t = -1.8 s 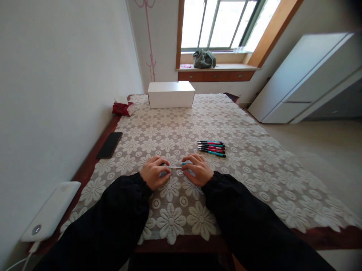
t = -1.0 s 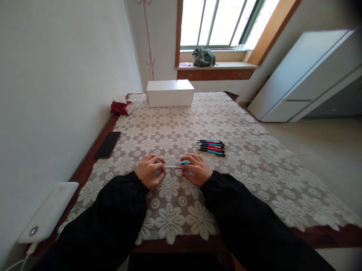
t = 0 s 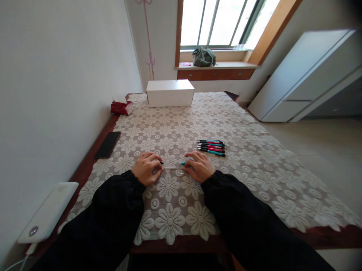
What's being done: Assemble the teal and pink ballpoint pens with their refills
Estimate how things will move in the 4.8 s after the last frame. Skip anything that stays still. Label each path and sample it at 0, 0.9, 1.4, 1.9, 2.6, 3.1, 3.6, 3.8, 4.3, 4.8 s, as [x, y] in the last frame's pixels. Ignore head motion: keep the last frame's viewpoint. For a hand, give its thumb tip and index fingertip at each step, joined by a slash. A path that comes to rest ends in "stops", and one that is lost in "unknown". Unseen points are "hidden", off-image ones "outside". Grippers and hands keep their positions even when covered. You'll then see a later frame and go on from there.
black pen grip section: [161, 163] [162, 163] [160, 163] [158, 163] [160, 163] [166, 167] [167, 170] [168, 171] [168, 169] [162, 166]
left hand: [160, 171]/[161, 171] [162, 169]/[162, 169] [165, 169]/[165, 170] [158, 164]/[162, 158] [160, 165]/[163, 164] [167, 170]/[170, 168] [169, 171]/[172, 169] [170, 172]/[173, 170] [168, 172]/[172, 169] [163, 168]/[166, 167]

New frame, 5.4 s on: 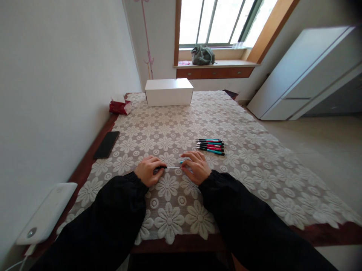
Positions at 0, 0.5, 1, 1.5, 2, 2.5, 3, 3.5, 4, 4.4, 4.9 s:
teal pen barrel: [182, 163] [182, 161] [182, 161] [183, 161] [189, 164] [188, 170] [184, 170] [180, 171] stops
black pen grip section: [162, 167] [163, 169] [164, 169] [164, 170] [163, 170] [164, 170] [164, 170] [167, 171] stops
left hand: [163, 170]/[166, 168] [165, 170]/[168, 169] [166, 172]/[169, 170] [166, 172]/[169, 170] [165, 171]/[168, 170] [165, 172]/[169, 170] [166, 172]/[170, 171] [168, 174]/[172, 171] stops
right hand: [183, 168]/[182, 168] [182, 168]/[181, 169] [181, 169]/[181, 171] [184, 166]/[182, 167] [189, 166]/[188, 166] [187, 171]/[187, 171] [183, 172]/[183, 171] [180, 174]/[179, 173] [178, 174]/[177, 173] stops

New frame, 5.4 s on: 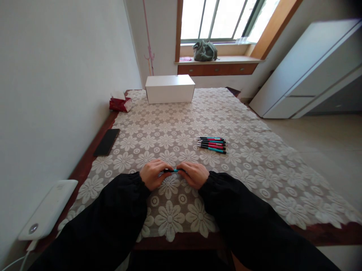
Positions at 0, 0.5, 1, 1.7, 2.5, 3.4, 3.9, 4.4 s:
left hand: [172, 173]/[172, 171] [173, 175]/[172, 165] [171, 171]/[169, 170] [171, 170]/[170, 168] [171, 171]/[171, 168] [171, 172]/[170, 170] [164, 162]/[166, 165] [167, 164]/[166, 164]

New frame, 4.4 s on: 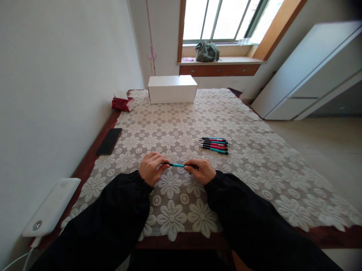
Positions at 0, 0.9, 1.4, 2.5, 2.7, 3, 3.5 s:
teal pen barrel: [182, 166] [181, 163] [183, 166] [215, 152] [216, 152] [214, 151] [211, 150]
black pen grip section: [169, 164] [166, 162] [169, 164] [205, 149] stops
right hand: [184, 167]/[183, 169] [196, 161]/[188, 165] [184, 169]/[180, 167] [217, 153]/[217, 153] [218, 152]/[218, 153] [218, 152]/[217, 152] [214, 152]/[209, 137]

